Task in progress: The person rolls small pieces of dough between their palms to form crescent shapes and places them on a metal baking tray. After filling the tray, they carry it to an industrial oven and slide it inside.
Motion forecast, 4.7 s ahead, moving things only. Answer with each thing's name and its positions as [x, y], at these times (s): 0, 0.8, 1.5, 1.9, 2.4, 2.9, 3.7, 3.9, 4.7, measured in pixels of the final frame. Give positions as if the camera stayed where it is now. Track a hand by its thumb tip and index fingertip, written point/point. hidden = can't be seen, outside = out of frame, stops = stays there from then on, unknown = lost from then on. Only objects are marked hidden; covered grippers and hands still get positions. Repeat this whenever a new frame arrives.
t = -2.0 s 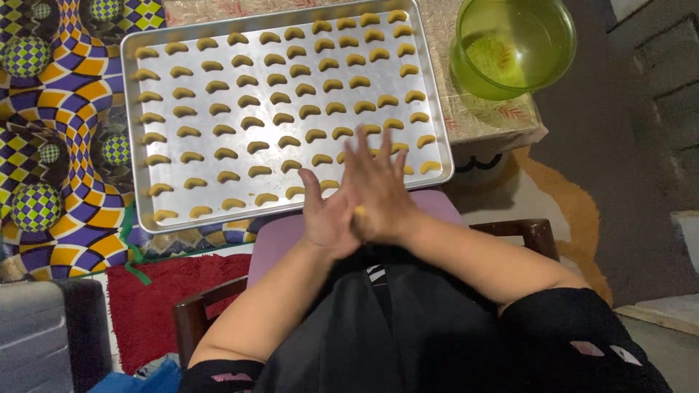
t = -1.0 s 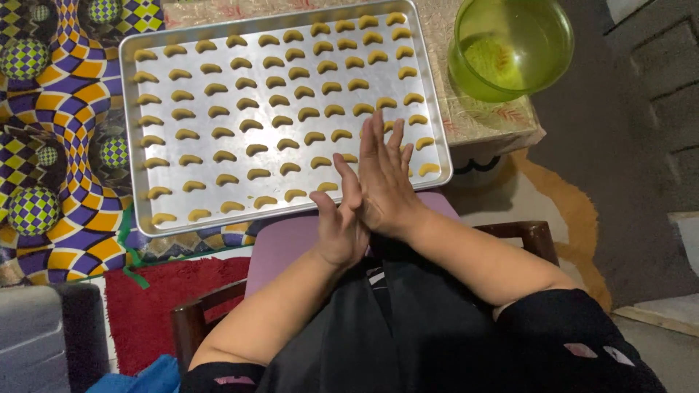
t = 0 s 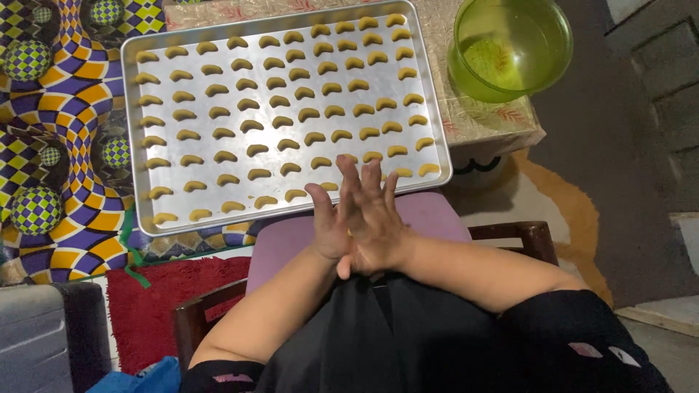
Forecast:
small piece of yellow dough: [356, 208] [354, 197] [360, 131] [364, 85] hidden hidden outside stops
left hand: [307, 191]/[354, 148] [292, 177]/[355, 149] [347, 153]/[344, 133] [341, 149]/[331, 135] [327, 143]/[310, 132] [328, 164]/[317, 148] [338, 185]/[347, 185] [336, 195]/[352, 198] [324, 210]/[336, 216]
right hand: [342, 285]/[342, 188] [364, 189]/[365, 152] [362, 198]/[355, 191] [358, 181]/[352, 169] [381, 126]/[379, 120] [389, 92]/[386, 84] [428, 130]/[442, 111] [434, 130]/[446, 115] [433, 123]/[442, 127]

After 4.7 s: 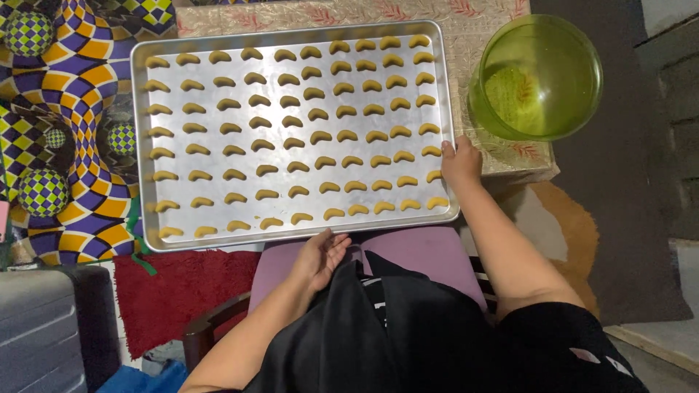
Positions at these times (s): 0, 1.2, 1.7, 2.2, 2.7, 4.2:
metal baking tray of crescent cookies: [294, 135] [260, 115] [258, 116] [267, 117] [267, 122] [288, 104]
left hand: [330, 228]/[340, 232] [260, 208]/[256, 219] [301, 234]/[273, 224] [387, 210]/[372, 192] [386, 179]/[398, 201] [272, 184]/[276, 184]
right hand: [445, 145]/[453, 149] [390, 194]/[391, 196] [401, 159]/[411, 162] [406, 144]/[413, 147] [398, 144]/[405, 144] [429, 92]/[432, 101]

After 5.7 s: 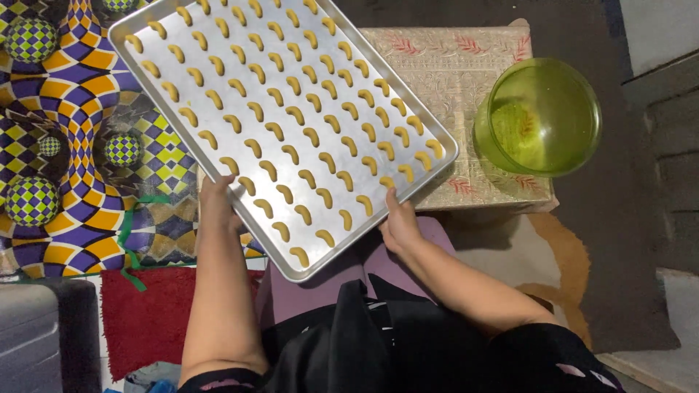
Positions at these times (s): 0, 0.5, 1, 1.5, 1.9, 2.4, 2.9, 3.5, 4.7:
metal baking tray of crescent cookies: [282, 122] [279, 118] [281, 121] [315, 119] [339, 102] [339, 100] [337, 104] [338, 107] [342, 102]
left hand: [238, 175]/[222, 165] [245, 199]/[229, 190] [241, 195]/[228, 194] [229, 173]/[229, 169] [255, 146]/[247, 143] [247, 184]/[249, 183] [248, 184]/[250, 185] [248, 184]/[249, 185] [252, 151]/[242, 136]
right hand: [392, 183]/[384, 179] [421, 150]/[425, 154] [398, 112]/[404, 127] [431, 159]/[432, 175] [441, 161]/[440, 183] [434, 148]/[439, 160] [438, 144]/[439, 156] [440, 144]/[441, 155] [446, 124]/[436, 139]

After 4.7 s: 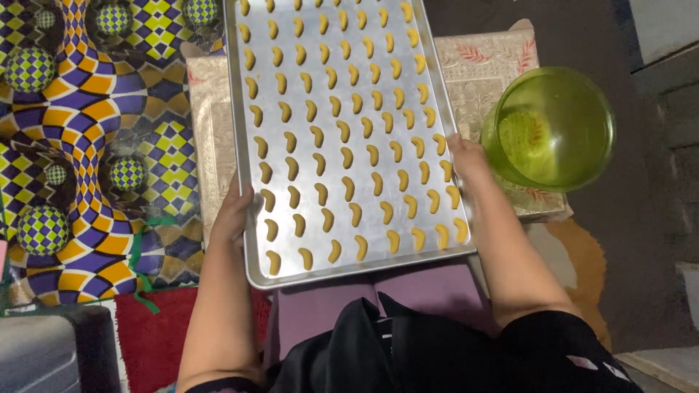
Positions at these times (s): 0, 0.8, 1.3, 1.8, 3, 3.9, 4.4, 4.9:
metal baking tray of crescent cookies: [345, 122] [340, 56] [342, 43] [342, 43] [348, 64] stops
left hand: [257, 180]/[246, 163] [231, 137]/[206, 101] [213, 131]/[198, 100] [219, 133]/[205, 99] [218, 151]/[203, 113] [220, 155]/[201, 117] [222, 150]/[203, 112] [225, 157]/[203, 111]
right hand: [454, 137]/[444, 151] [478, 75]/[475, 80] [501, 83]/[497, 89] [499, 72]/[495, 82] [508, 90]/[501, 89] [501, 88]/[495, 87] stops

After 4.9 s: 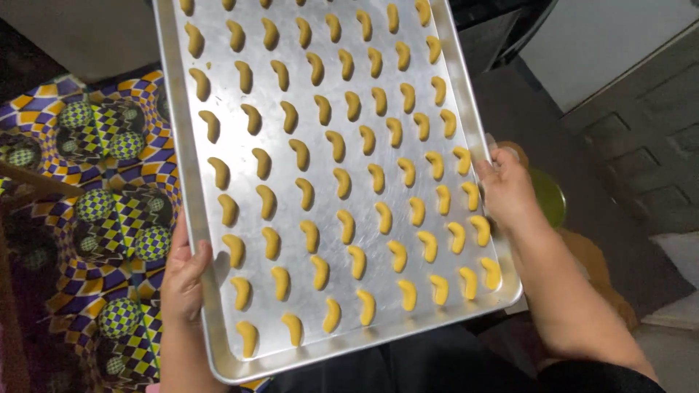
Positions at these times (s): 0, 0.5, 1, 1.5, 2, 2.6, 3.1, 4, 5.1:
metal baking tray of crescent cookies: [331, 144] [334, 146] [332, 146] [324, 151] [327, 154] [327, 155] [328, 154] [330, 174] [361, 250]
left hand: [210, 240]/[189, 195] [211, 237]/[201, 194] [212, 241]/[203, 199] [211, 239]/[201, 199] [211, 240]/[200, 198] [213, 242]/[201, 200] [213, 243]/[198, 198] [207, 261]/[187, 215] [225, 337]/[200, 285]
right hand: [477, 160]/[474, 159] [475, 159]/[472, 161] [476, 162]/[474, 163] [468, 163]/[469, 162] [468, 165]/[467, 166] [470, 168]/[469, 167] [468, 168]/[467, 168] [476, 181]/[474, 176] [503, 231]/[503, 223]

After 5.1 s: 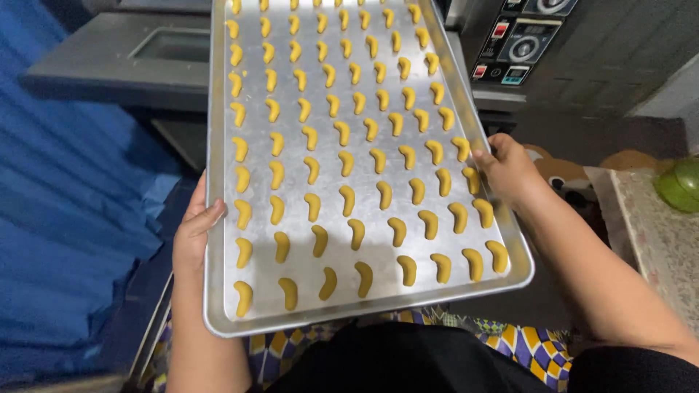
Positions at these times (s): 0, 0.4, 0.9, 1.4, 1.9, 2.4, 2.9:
metal baking tray of crescent cookies: [344, 135] [343, 145] [344, 176] [352, 171] [361, 167] [353, 150] [362, 94]
left hand: [225, 199]/[213, 163] [224, 207]/[214, 171] [221, 236]/[211, 197] [232, 203]/[235, 187] [291, 232]/[271, 193] [336, 248]/[328, 250] [346, 170]/[340, 175]
right hand: [477, 149]/[479, 149] [467, 161]/[473, 158] [478, 175]/[485, 172] [470, 168]/[480, 163] [445, 176]/[464, 157] [391, 246]/[398, 246] [406, 166]/[404, 169]

